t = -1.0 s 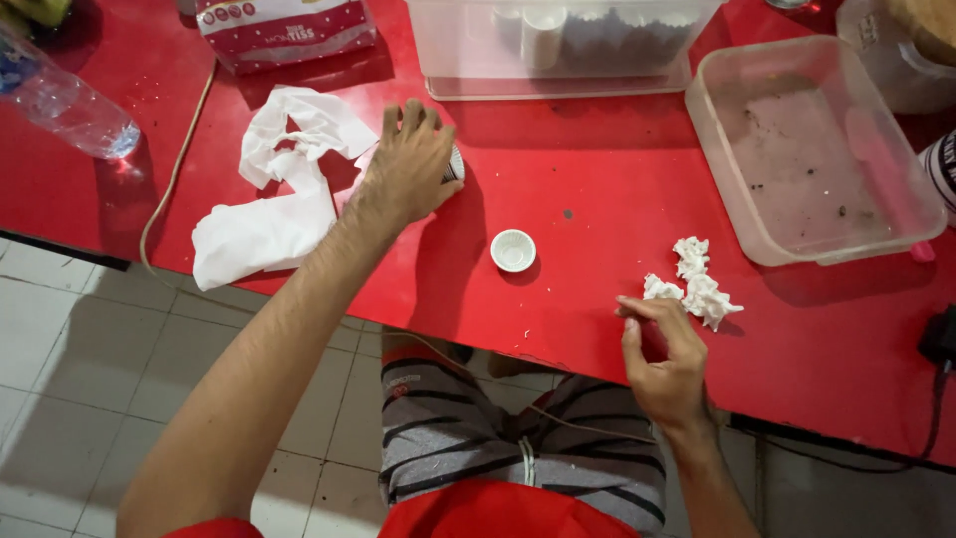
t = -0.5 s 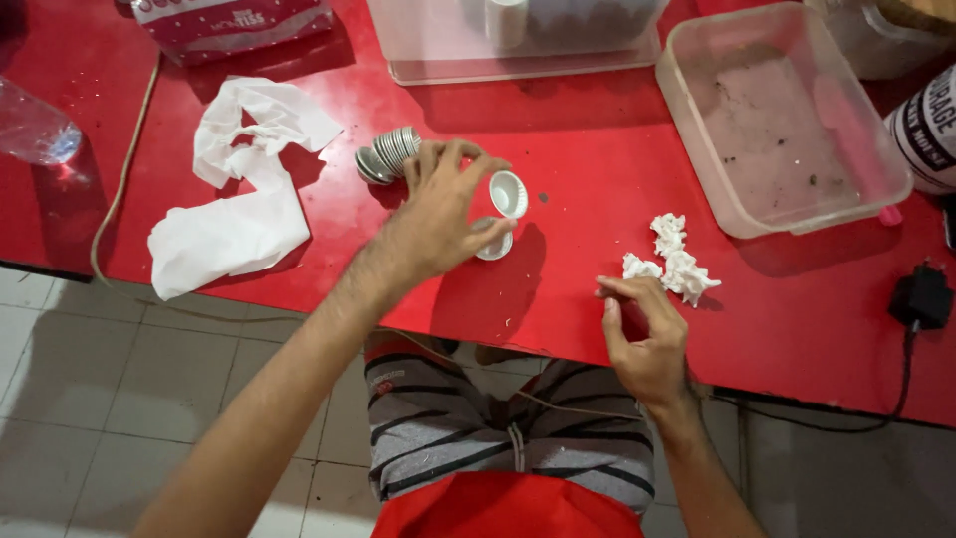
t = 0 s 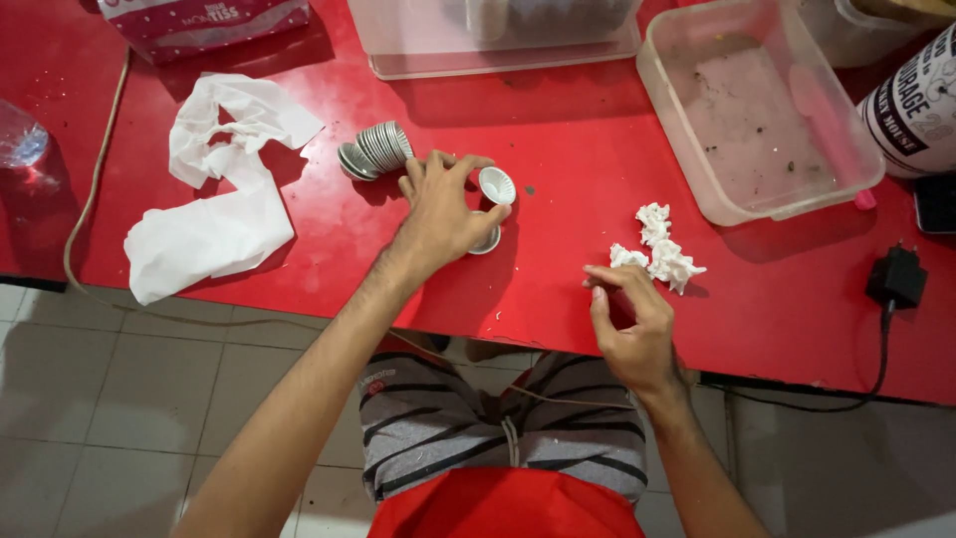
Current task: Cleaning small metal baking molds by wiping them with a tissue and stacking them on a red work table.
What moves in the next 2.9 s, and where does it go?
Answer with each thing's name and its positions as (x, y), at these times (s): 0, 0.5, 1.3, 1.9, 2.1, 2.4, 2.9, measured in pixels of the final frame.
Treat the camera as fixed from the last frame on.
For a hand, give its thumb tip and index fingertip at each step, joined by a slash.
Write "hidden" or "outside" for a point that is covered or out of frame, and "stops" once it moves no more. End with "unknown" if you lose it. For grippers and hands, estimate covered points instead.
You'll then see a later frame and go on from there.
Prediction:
small round metal baking mold: hidden hidden (422, 137) (408, 241) stops
left hand: (506, 214)/(489, 169) (438, 153)/(412, 116) (433, 167)/(420, 115) (425, 269)/(406, 216) (429, 273)/(412, 221) (434, 270)/(409, 216) (433, 278)/(391, 221)
right hand: (597, 285)/(584, 270) (599, 285)/(589, 269) (599, 286)/(589, 268) (595, 284)/(581, 268) (594, 283)/(581, 269) (595, 284)/(582, 270) (683, 282)/(681, 262)

